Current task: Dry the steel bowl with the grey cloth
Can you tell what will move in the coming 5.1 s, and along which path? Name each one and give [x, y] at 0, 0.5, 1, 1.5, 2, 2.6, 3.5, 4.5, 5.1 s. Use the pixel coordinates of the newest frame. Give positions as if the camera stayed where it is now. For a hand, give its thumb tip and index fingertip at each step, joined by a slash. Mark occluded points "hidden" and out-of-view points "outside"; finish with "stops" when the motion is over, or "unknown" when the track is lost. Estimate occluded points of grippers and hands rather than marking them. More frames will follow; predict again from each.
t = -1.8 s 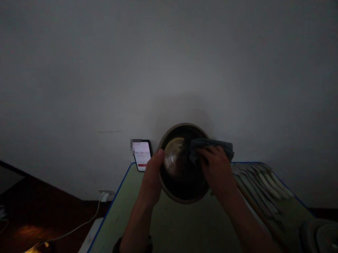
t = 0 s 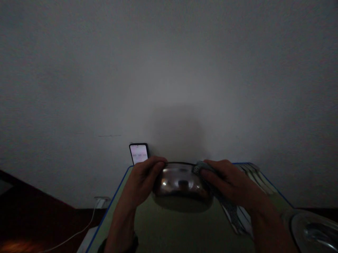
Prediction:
steel bowl: [183, 185] [187, 168] [188, 184] [193, 195] [189, 199] [190, 199] [187, 174] [189, 202] [189, 194]
grey cloth: [207, 176] [224, 167] [211, 173] [205, 174] [207, 181] [204, 185] [215, 168] [199, 185] [197, 173]
left hand: [164, 164]/[168, 166] [149, 152]/[154, 168] [172, 161]/[172, 172] [185, 167]/[181, 182] [182, 170]/[178, 183] [186, 173]/[178, 186] [161, 157]/[163, 168] [184, 174]/[180, 187] [181, 169]/[179, 182]
right hand: [198, 171]/[200, 181] [218, 148]/[211, 155] [200, 160]/[199, 170] [195, 168]/[201, 178] [194, 169]/[197, 178] [191, 174]/[193, 182] [206, 152]/[203, 161] [185, 175]/[190, 184] [188, 168]/[195, 177]

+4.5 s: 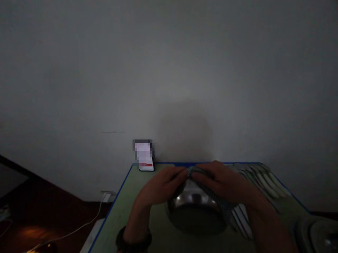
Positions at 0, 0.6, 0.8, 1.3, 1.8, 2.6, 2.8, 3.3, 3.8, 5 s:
steel bowl: [196, 204] [196, 195] [194, 184] [197, 202] [197, 178] [177, 170] [186, 170] [185, 182] [182, 170] [185, 164]
grey cloth: [207, 186] [205, 173] [206, 159] [219, 172] [206, 173] [205, 188] [198, 175] [213, 170] [210, 187] [205, 194]
left hand: [190, 174]/[186, 187] [187, 169]/[184, 182] [175, 164]/[177, 172] [188, 177]/[183, 194] [183, 164]/[189, 165] [150, 163]/[166, 156] [168, 166]/[178, 166] [155, 161]/[169, 166] [154, 167]/[170, 155] [155, 162]/[167, 153]
right hand: [192, 175]/[197, 184] [195, 168]/[202, 177] [200, 157]/[205, 167] [205, 165]/[207, 173] [201, 197]/[202, 162] [197, 208]/[206, 182] [177, 200]/[173, 175] [216, 161]/[208, 140] [204, 194]/[220, 168] [198, 222]/[182, 211]

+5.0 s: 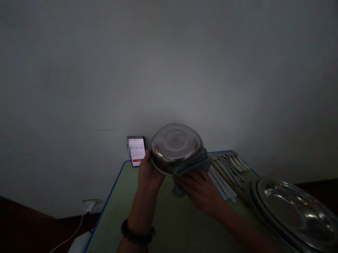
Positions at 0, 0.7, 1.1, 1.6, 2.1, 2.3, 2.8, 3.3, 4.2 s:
steel bowl: [176, 149] [181, 162] [185, 156] [186, 171] [180, 173] [174, 162] [182, 160] [175, 158] [184, 173]
grey cloth: [192, 167] [192, 144] [187, 161] [204, 162] [193, 144] [196, 160] [186, 155] [197, 154] [186, 149]
left hand: [152, 149]/[162, 141] [162, 147]/[169, 149] [163, 147]/[172, 150] [169, 151]/[174, 160] [169, 151]/[172, 161] [153, 146]/[158, 152] [167, 149]/[172, 156] [151, 145]/[159, 147] [180, 155]/[181, 174]
right hand: [188, 187]/[176, 180] [186, 154]/[182, 137] [183, 183]/[167, 172] [206, 153]/[200, 141] [188, 159]/[181, 149] [200, 158]/[197, 144] [177, 175]/[173, 153] [200, 151]/[198, 136] [184, 156]/[183, 141]

